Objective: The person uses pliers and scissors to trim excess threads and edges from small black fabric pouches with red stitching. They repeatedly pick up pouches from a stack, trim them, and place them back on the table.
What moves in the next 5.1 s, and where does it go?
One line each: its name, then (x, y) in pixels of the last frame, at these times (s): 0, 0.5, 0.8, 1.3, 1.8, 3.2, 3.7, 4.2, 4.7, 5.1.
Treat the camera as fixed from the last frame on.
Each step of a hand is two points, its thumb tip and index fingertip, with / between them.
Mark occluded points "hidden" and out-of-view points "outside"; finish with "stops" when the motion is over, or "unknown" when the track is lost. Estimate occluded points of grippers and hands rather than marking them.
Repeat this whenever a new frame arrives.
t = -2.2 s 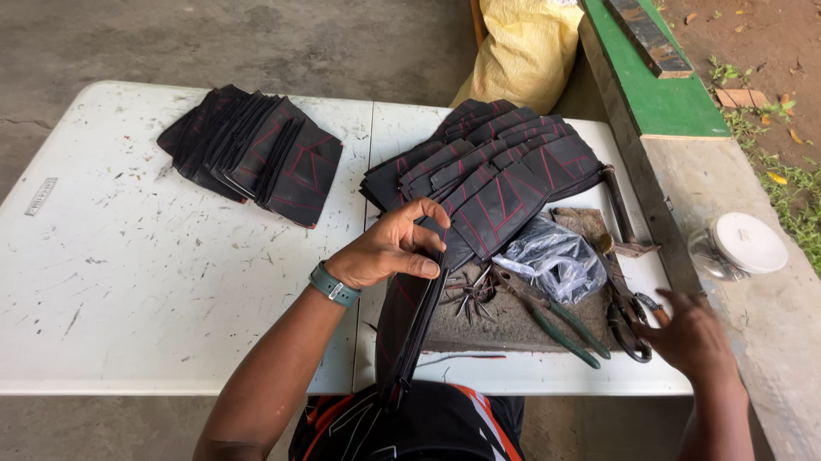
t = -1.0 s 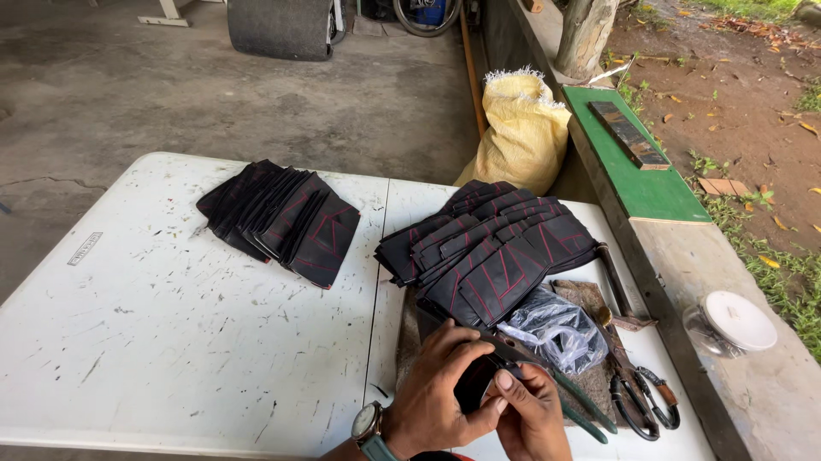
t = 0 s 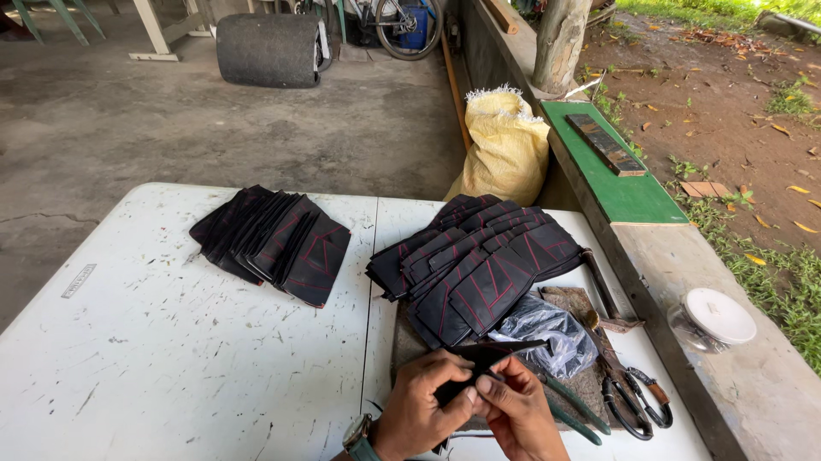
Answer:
black pouch with red stitching: (477, 364) (478, 368) (476, 363) (468, 352) (477, 357) (421, 274) (425, 292) (422, 292) (425, 287) (432, 289)
left hand: (471, 390)/(463, 379) (462, 364)/(461, 370) (470, 350)/(463, 345) (460, 321)/(459, 336) (468, 337)/(470, 309) (353, 292)/(356, 293) (355, 299)/(358, 296) (356, 301)/(360, 300) (358, 302)/(358, 297) (364, 300)/(362, 300)
right hand: (485, 382)/(487, 374) (475, 380)/(482, 372) (472, 360)/(473, 353) (463, 341)/(472, 339) (477, 333)/(482, 320) (473, 346)/(479, 317) (475, 331)/(480, 334) (470, 335)/(474, 334) (473, 325)/(502, 300) (488, 336)/(514, 318)

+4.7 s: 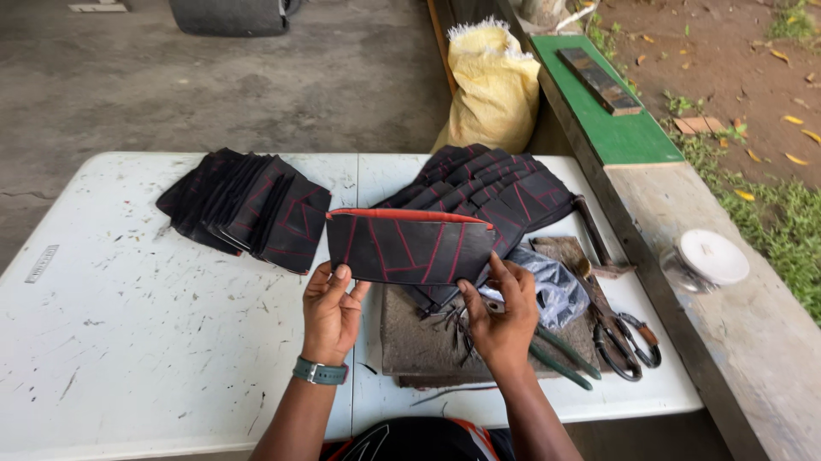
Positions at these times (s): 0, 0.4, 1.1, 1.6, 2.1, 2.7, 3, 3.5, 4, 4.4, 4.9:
black pouch with red stitching: (410, 247) (418, 249) (422, 275) (435, 253) (432, 250) (409, 238) (402, 248) stops
left hand: (342, 267)/(342, 261) (348, 265)/(346, 265) (347, 270)/(349, 269) (350, 272)/(351, 266) (351, 269)/(352, 263) (339, 267)/(334, 256) (329, 269)/(327, 258) (333, 268)/(331, 260) (331, 267)/(331, 260) (330, 263)/(329, 253) (328, 260)/(328, 250)
right hand: (462, 283)/(491, 255) (477, 294)/(503, 274) (484, 319)/(491, 299) (516, 273)/(515, 271) (515, 281)/(511, 277) (499, 290)/(511, 252) (467, 288)/(471, 275) (465, 278)/(465, 276) (461, 282)/(463, 284) (458, 290)/(462, 291) (456, 291)/(457, 295)

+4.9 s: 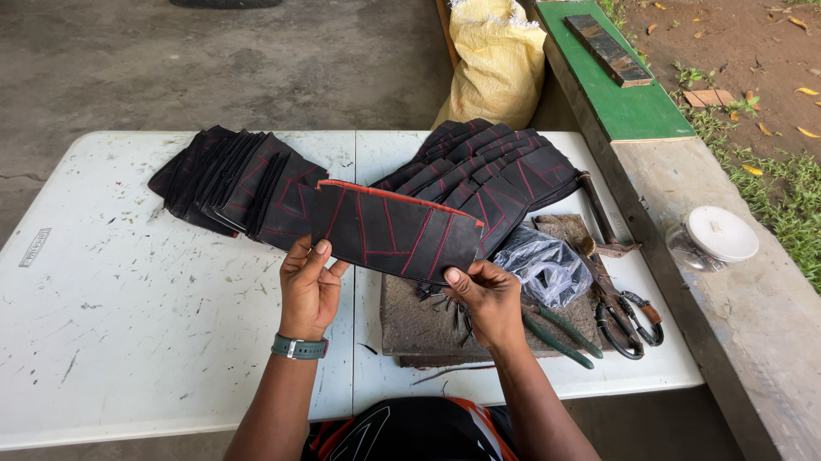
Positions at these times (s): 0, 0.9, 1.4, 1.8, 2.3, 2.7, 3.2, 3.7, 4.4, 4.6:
black pouch with red stitching: (396, 233) (444, 235) (446, 235) (443, 231) (413, 223) (417, 230) (407, 229) (399, 266) (427, 277) (424, 278)
green-handled pliers: (549, 324) (549, 324) (549, 324) (549, 324) (549, 324) (549, 324) (549, 324) (528, 320) (602, 318) (574, 320)
left hand: (323, 245)/(323, 235) (397, 239)/(390, 223) (405, 238)/(398, 227) (397, 236)/(386, 230) (336, 226)/(332, 227) (338, 230)/(331, 227) (363, 227)/(348, 206) (395, 260)/(388, 247) (412, 287)/(411, 266) (413, 286)/(414, 267)
right hand: (454, 275)/(455, 279) (463, 277)/(452, 268) (467, 277)/(453, 267) (467, 277)/(453, 269) (463, 268)/(469, 267) (469, 275)/(466, 269) (456, 276)/(447, 272) (548, 362)/(559, 329) (586, 360)/(576, 352) (572, 347)/(564, 328)

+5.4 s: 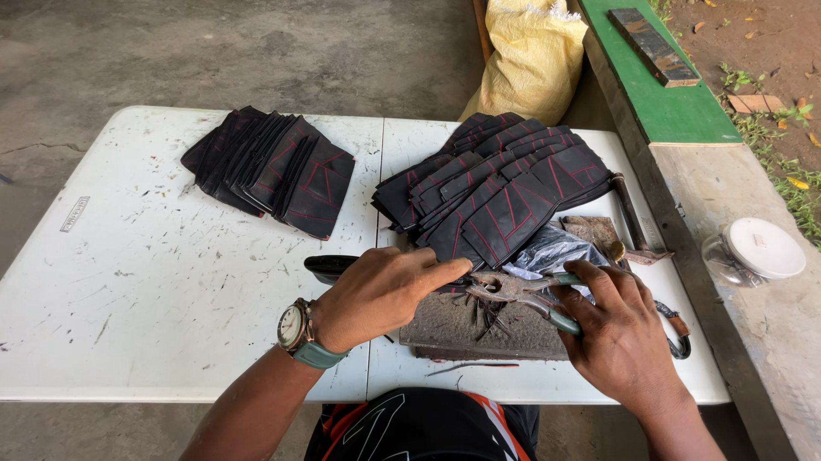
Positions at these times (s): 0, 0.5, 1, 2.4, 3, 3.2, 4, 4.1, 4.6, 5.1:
black pouch with red stitching: (385, 273) (419, 288) (433, 294) (431, 311) (433, 317) (433, 320) (395, 180) (393, 174) (394, 172) (400, 172)
green-handled pliers: (526, 289) (524, 287) (523, 297) (525, 299) (519, 301) (521, 307) (508, 302) (497, 299) (488, 289) (486, 288)
left hand: (424, 280)/(464, 260) (435, 287)/(463, 259) (442, 294)/(466, 261) (443, 301)/(468, 266) (438, 313)/(465, 269) (401, 333)/(408, 307) (408, 216)/(389, 183) (412, 217)/(390, 178) (422, 221)/(396, 181) (436, 235)/(436, 216)
right hand: (565, 328)/(559, 292) (539, 317)/(548, 293) (543, 318)/(551, 302) (535, 329)/(546, 310) (531, 327)/(547, 315) (540, 329)/(553, 316) (506, 334)/(507, 322) (497, 332)/(498, 317) (486, 328)/(486, 310) (481, 325)/(483, 322)

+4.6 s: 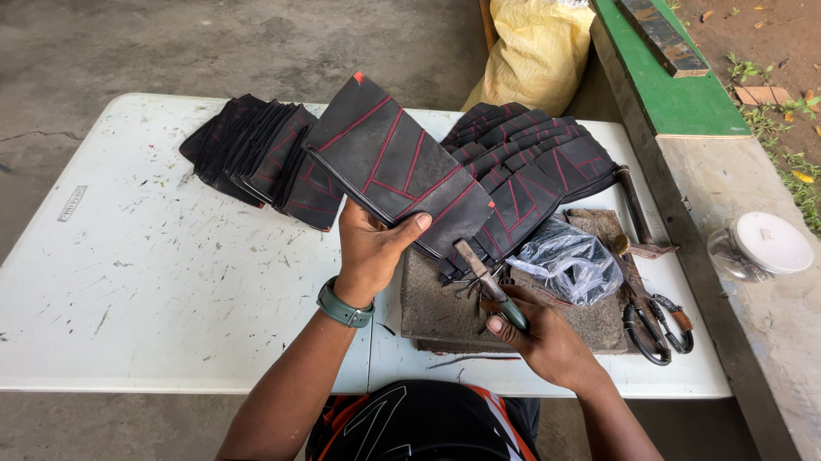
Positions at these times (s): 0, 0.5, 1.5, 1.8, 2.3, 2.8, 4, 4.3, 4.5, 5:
black pouch with red stitching: (398, 166) (403, 167) (406, 158) (416, 160) (405, 160) (393, 162) (322, 166) (353, 183) (376, 203) (402, 220)
green-handled pliers: (491, 286) (496, 285) (481, 288) (482, 291) (484, 290) (488, 288) (465, 309) (543, 310) stops
left hand: (425, 217)/(400, 175) (440, 230)/(439, 212) (445, 229)/(441, 225) (447, 235)/(443, 228) (445, 230)/(442, 223) (447, 237)/(445, 233) (355, 201)/(339, 176) (381, 226)/(369, 199) (386, 237)/(384, 213) (405, 241)/(403, 221)
right hand: (489, 324)/(489, 307) (484, 322)/(486, 318) (482, 325)/(477, 313) (485, 323)/(480, 311) (486, 324)/(480, 303) (493, 311)/(508, 295) (478, 334)/(478, 282) (545, 320)/(551, 299) (655, 332)/(666, 310) (662, 329)/(683, 326)

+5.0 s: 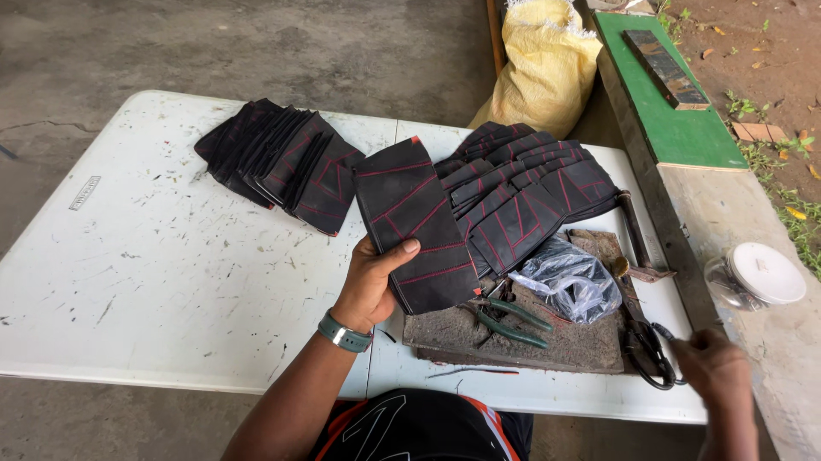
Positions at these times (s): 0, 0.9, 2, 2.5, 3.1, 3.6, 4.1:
black pouch with red stitching: (413, 227) (481, 302) (459, 287) (458, 285) (460, 292) stops
large black-handled scissors: (643, 330) (707, 299) (606, 308) (587, 317) (589, 323) stops
left hand: (415, 248)/(414, 228) (477, 296)/(482, 281) (457, 287)/(455, 276) (457, 294)/(456, 282) (458, 299)/(457, 288) (460, 303)/(458, 289) (461, 308)/(462, 295)
right hand: (663, 349)/(684, 346) (607, 330)/(620, 311) (571, 325)/(601, 296) (560, 342)/(581, 308) (556, 350)/(580, 320) (556, 354)/(580, 322) (554, 360)/(576, 327)

